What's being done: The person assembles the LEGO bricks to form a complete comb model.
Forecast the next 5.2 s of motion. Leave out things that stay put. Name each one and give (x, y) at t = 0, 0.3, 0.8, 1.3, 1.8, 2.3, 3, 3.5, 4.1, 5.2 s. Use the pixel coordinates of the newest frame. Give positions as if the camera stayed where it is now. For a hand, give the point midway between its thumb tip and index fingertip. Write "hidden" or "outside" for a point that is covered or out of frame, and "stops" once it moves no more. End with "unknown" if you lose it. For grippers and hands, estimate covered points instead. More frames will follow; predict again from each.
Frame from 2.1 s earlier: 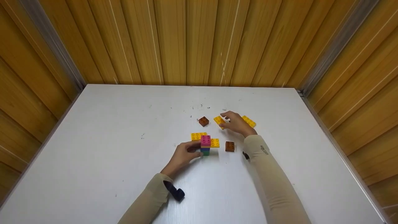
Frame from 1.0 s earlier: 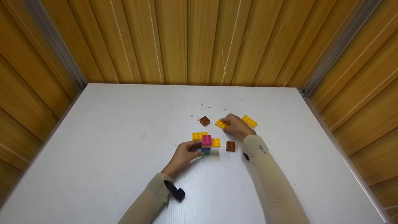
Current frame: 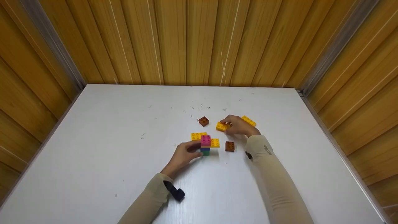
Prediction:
yellow LEGO plate: (223, 127) (222, 128) (222, 128) (220, 128) (217, 130) (216, 131) (211, 135) stops
right hand: (226, 129) (225, 130) (224, 130) (222, 131) (220, 134) (218, 134) (213, 138) (213, 141) stops

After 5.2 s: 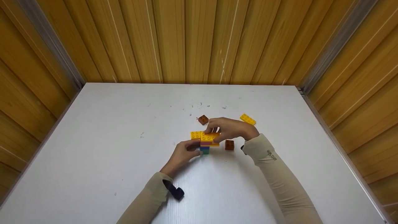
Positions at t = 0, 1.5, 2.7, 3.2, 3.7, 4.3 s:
brown LEGO brick: (203, 119) (203, 119) (203, 119) (203, 120) (206, 121) (214, 124)
right hand: (213, 141) (223, 122) (211, 119) (207, 121) (209, 123) (216, 127)

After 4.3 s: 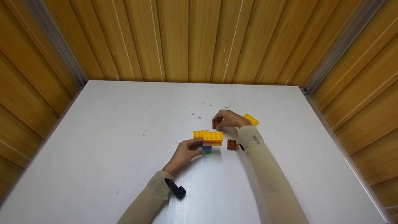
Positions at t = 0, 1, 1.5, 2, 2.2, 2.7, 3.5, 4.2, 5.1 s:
brown LEGO brick: (216, 123) (219, 123) (217, 121) (215, 120) (214, 120) (213, 123) (210, 130) stops
right hand: (218, 127) (220, 125) (218, 123) (216, 123) (216, 123) (215, 126) (211, 133) (210, 136) (211, 137)

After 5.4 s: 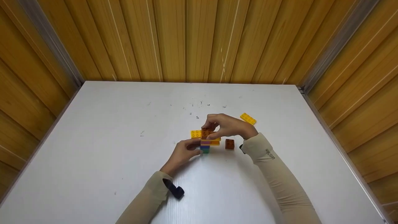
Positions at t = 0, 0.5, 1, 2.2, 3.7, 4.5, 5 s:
yellow LEGO plate: (197, 134) (197, 134) (197, 134) (197, 134) (197, 133) (212, 129) (217, 126)
right hand: (209, 137) (209, 137) (208, 138) (206, 129) (204, 135) (215, 132) (220, 129)

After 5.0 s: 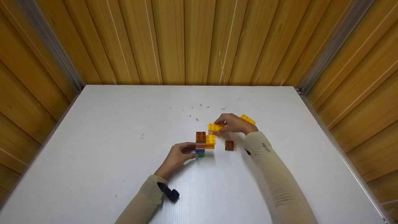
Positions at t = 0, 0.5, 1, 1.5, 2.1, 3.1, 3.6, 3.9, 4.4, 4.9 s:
yellow LEGO plate: (216, 128) (215, 125) (213, 124) (210, 126) (207, 131) (206, 133) (206, 134) (205, 135) (206, 134) (205, 132)
right hand: (220, 130) (219, 129) (217, 128) (213, 130) (211, 134) stops

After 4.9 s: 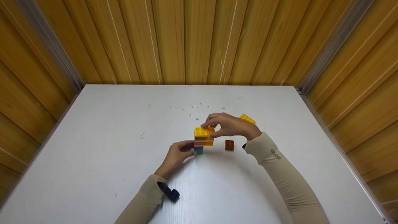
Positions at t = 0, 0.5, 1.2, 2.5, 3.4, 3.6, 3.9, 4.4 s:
brown LEGO brick: (229, 145) (229, 145) (229, 145) (229, 143) (225, 140) (224, 136) (223, 132) (222, 127)
right hand: (209, 136) (213, 132) (225, 132) (230, 147) (227, 142) (225, 139) (224, 135) (222, 130)

